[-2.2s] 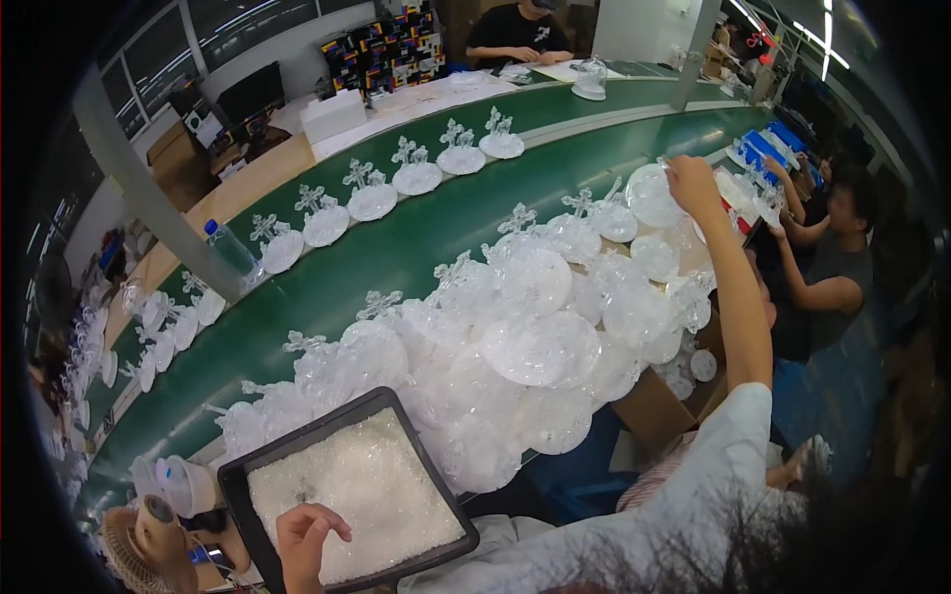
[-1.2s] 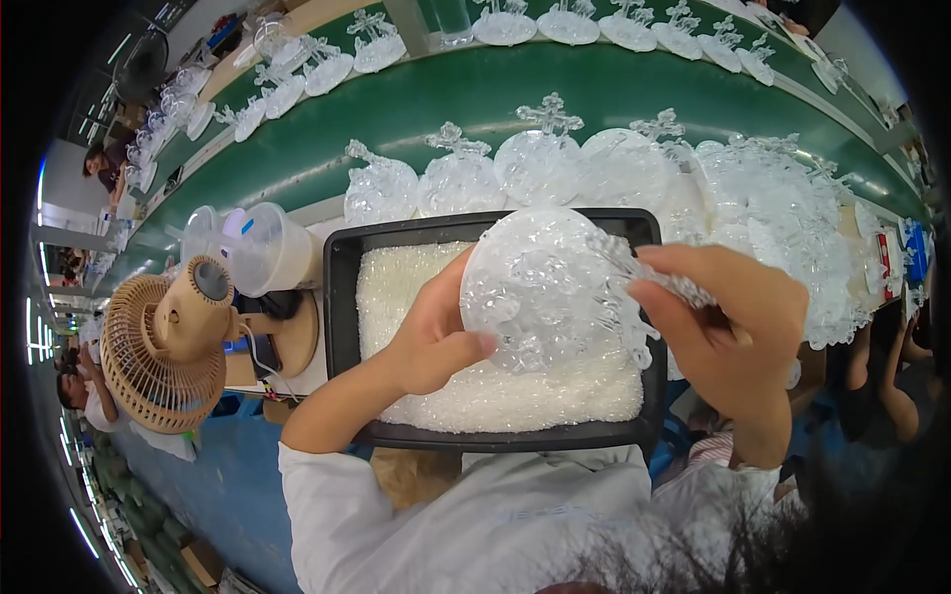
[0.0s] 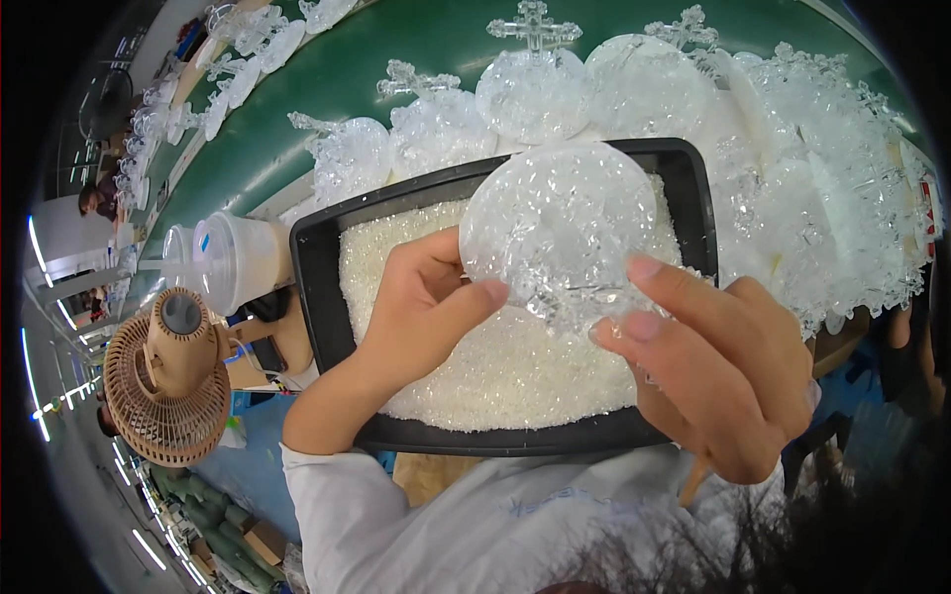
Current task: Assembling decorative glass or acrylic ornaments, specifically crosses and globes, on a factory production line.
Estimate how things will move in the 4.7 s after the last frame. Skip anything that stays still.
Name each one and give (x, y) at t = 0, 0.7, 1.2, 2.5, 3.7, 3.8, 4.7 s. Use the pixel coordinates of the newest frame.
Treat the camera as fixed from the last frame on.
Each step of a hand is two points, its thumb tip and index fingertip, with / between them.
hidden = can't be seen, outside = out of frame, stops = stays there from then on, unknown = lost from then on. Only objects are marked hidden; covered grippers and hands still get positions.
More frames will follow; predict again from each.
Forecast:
clear acrylic cross ornament with round base: (562, 245) (563, 250) (551, 275) (551, 310) (537, 249) (527, 249) (508, 246)
small brush with gold ferrule: (694, 480) (704, 471) (710, 383) (718, 346) hidden hidden (689, 359)
left hand: (501, 286)/(520, 244) (492, 274)/(521, 255) (487, 298)/(511, 253) (485, 309)/(505, 226) (479, 279)/(472, 236) (473, 281)/(456, 241) (479, 271)/(468, 198)
right hand: (618, 320)/(658, 315) (644, 321)/(671, 323) (634, 366)/(625, 377) (595, 427)/(584, 445) (588, 424)/(621, 368) (568, 385)/(575, 331) (597, 376)/(563, 376)

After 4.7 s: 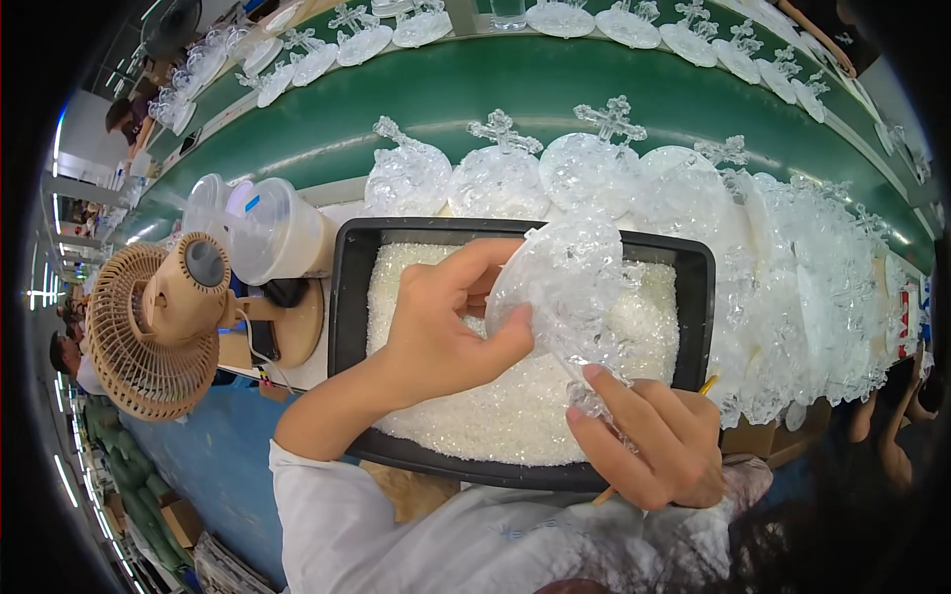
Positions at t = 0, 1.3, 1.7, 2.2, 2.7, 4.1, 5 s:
clear acrylic cross ornament with round base: (562, 297) (557, 291) (577, 303) (566, 305) (565, 306) (570, 311) (560, 320)
small brush with gold ferrule: (687, 404) (718, 405) (720, 403) (722, 406) (725, 415) (693, 415) (680, 421)
left hand: (529, 313)/(535, 251) (501, 317)/(517, 257) (500, 332)/(527, 256) (494, 327)/(514, 306) (496, 336)/(525, 277) (487, 320)/(491, 259) (500, 327)/(484, 275)
right hand: (609, 414)/(588, 408) (603, 433)/(595, 454) (618, 417)/(601, 417) (615, 430)/(613, 433) (613, 433)/(615, 438) (566, 454)/(592, 442) (562, 454)/(567, 449)

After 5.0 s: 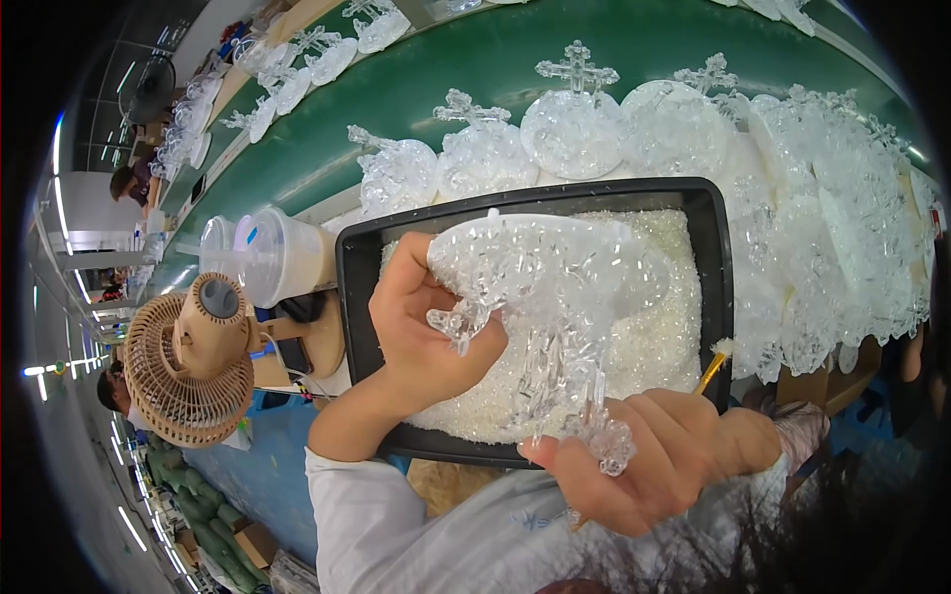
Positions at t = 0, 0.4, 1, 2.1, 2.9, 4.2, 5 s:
clear acrylic cross ornament with round base: (550, 290) (550, 283) (547, 299) (569, 288) (572, 277) (590, 287) (580, 292)
small brush with gold ferrule: (700, 389) (703, 391) (695, 396) hidden (723, 351) hidden (707, 378)
left hand: (494, 306)/(467, 255) (509, 320)/(469, 256) (507, 320)/(463, 272) (410, 223)/(455, 222) (515, 349)/(476, 209) (516, 353)/(521, 409) (501, 356)/(526, 347)
right hand: (567, 436)/(571, 430) (554, 445)/(579, 436) (548, 448)/(569, 447) (603, 419)/(639, 395) (582, 439)/(617, 434) (583, 480)/(636, 481) (572, 476)/(629, 476)

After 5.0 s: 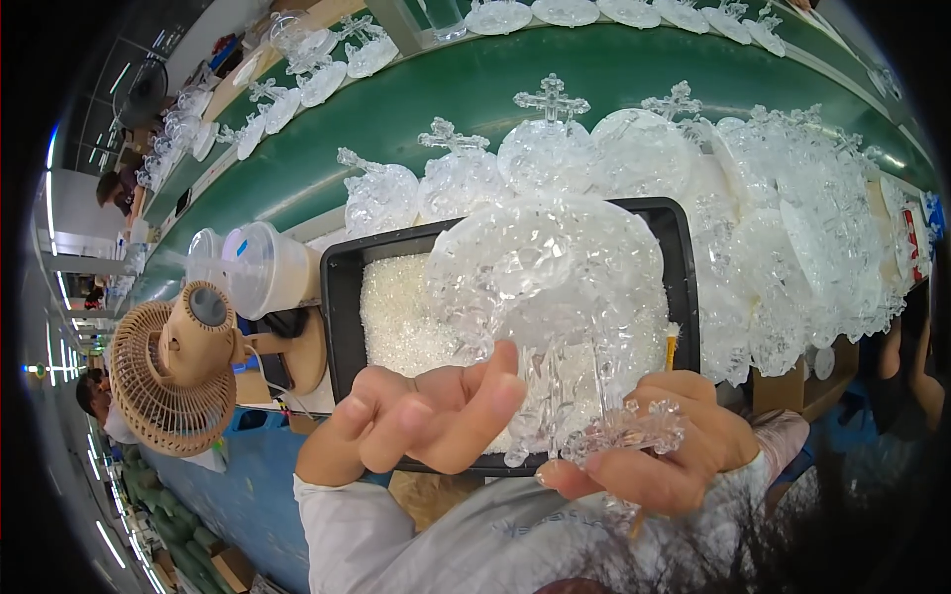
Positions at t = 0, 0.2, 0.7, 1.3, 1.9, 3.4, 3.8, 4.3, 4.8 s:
clear acrylic cross ornament with round base: (550, 297) (534, 315) (554, 292) (563, 291) (501, 346) (470, 326) (478, 325) stops
small brush with gold ferrule: (669, 367) (669, 373) (681, 362) hidden hidden (588, 441) (604, 447) (596, 437) (577, 434)
left hand: (479, 360)/(503, 349) (483, 371)/(505, 382) (456, 406)/(456, 411) (499, 367)/(502, 348) (395, 351)/(462, 235) (339, 328)/(444, 221) (343, 324)/(459, 228) (331, 336)/(461, 245) (334, 346)/(459, 252)
right hand: (550, 465)/(604, 459) (555, 488)/(615, 474) (568, 480)/(614, 468) (568, 480)/(624, 454) (605, 433)/(627, 381) (600, 477)/(628, 497) (593, 486)/(628, 481) (578, 465)/(624, 450) (561, 453)/(597, 458)

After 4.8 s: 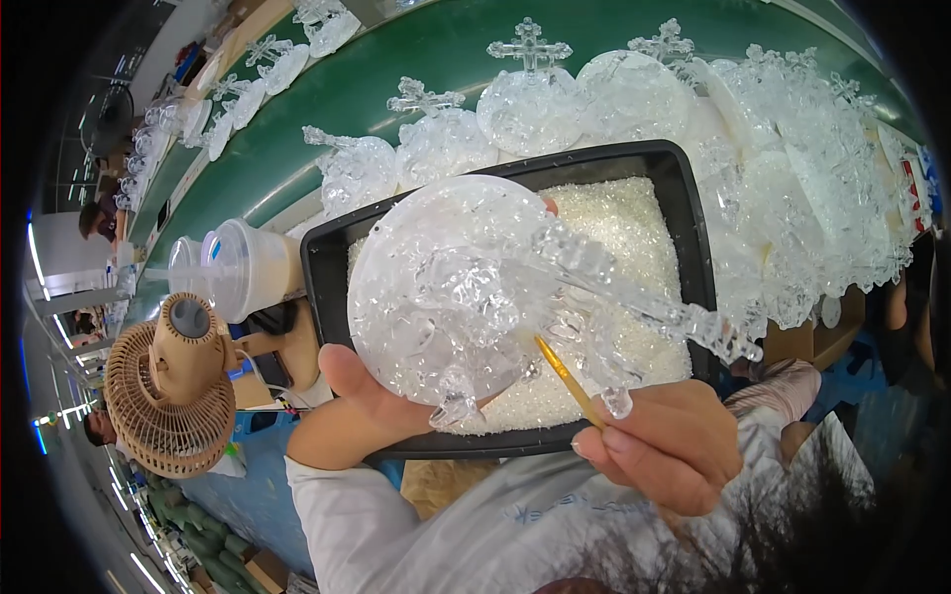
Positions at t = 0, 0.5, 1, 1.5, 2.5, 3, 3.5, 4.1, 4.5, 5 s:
clear acrylic cross ornament with round base: (468, 294) (470, 283) (474, 278) (472, 282) (455, 287) (449, 290) (452, 286) (451, 329) (446, 351) (454, 361)
small brush with gold ferrule: (591, 413) (589, 392) (582, 381) (597, 394) (644, 421) (620, 414) (634, 427) (631, 425) (586, 429) (588, 429)
left hand: (308, 345)/(440, 220) (313, 319)/(467, 185) (327, 312)/(475, 176) (321, 315)/(469, 187) (277, 357)/(450, 172) (285, 363)/(461, 183) (282, 283)/(461, 173) (410, 196)/(546, 229) (435, 209)/(566, 293) (308, 273)/(470, 223)
right hand: (575, 434)/(616, 440) (574, 414)/(607, 393) (573, 408)/(604, 397) (578, 403)/(615, 389) (636, 428)/(666, 422) (607, 430)/(645, 423) (628, 454)/(675, 450) (638, 468)/(657, 469) (612, 467)/(617, 461) (596, 486)/(620, 471)

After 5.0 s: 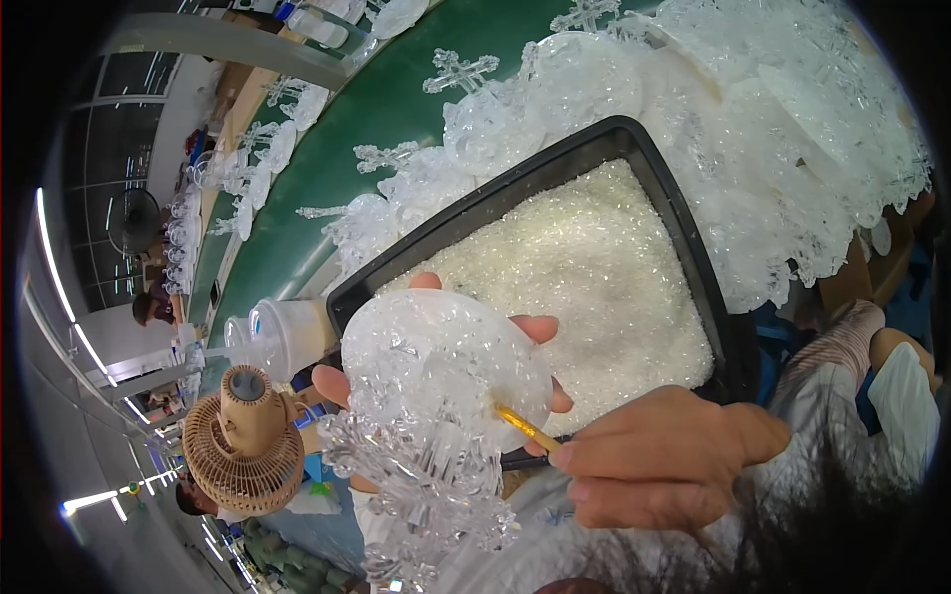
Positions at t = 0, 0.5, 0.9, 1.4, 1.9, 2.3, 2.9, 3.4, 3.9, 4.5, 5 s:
clear acrylic cross ornament with round base: (438, 394) (428, 405) (439, 388) (427, 369) (449, 395) (440, 387) (448, 381) (440, 385) (436, 396) (492, 372) (582, 356)
small brush with gold ferrule: (553, 445) (575, 469) (563, 444) (606, 460) (540, 417) (528, 430) (560, 467) (585, 498) (609, 480) hidden hidden
left hand: (306, 347)/(430, 270) (297, 357)/(427, 271) (295, 360)/(411, 245) (377, 483)/(371, 250) (449, 545)/(351, 283) (425, 531)/(354, 273) (419, 519)/(363, 274) (362, 275)/(465, 257) (354, 291)/(478, 266) (431, 516)/(410, 248) (495, 428)/(521, 217)
right hand: (571, 499)/(581, 487) (607, 509)/(612, 500) (591, 491)/(600, 484) (617, 506)/(621, 500) (577, 461)/(561, 459) (561, 484)/(550, 486) (567, 466)/(554, 452) (637, 528)/(630, 523) (667, 545)/(671, 520) (617, 426)/(624, 359) (718, 296)/(708, 279)

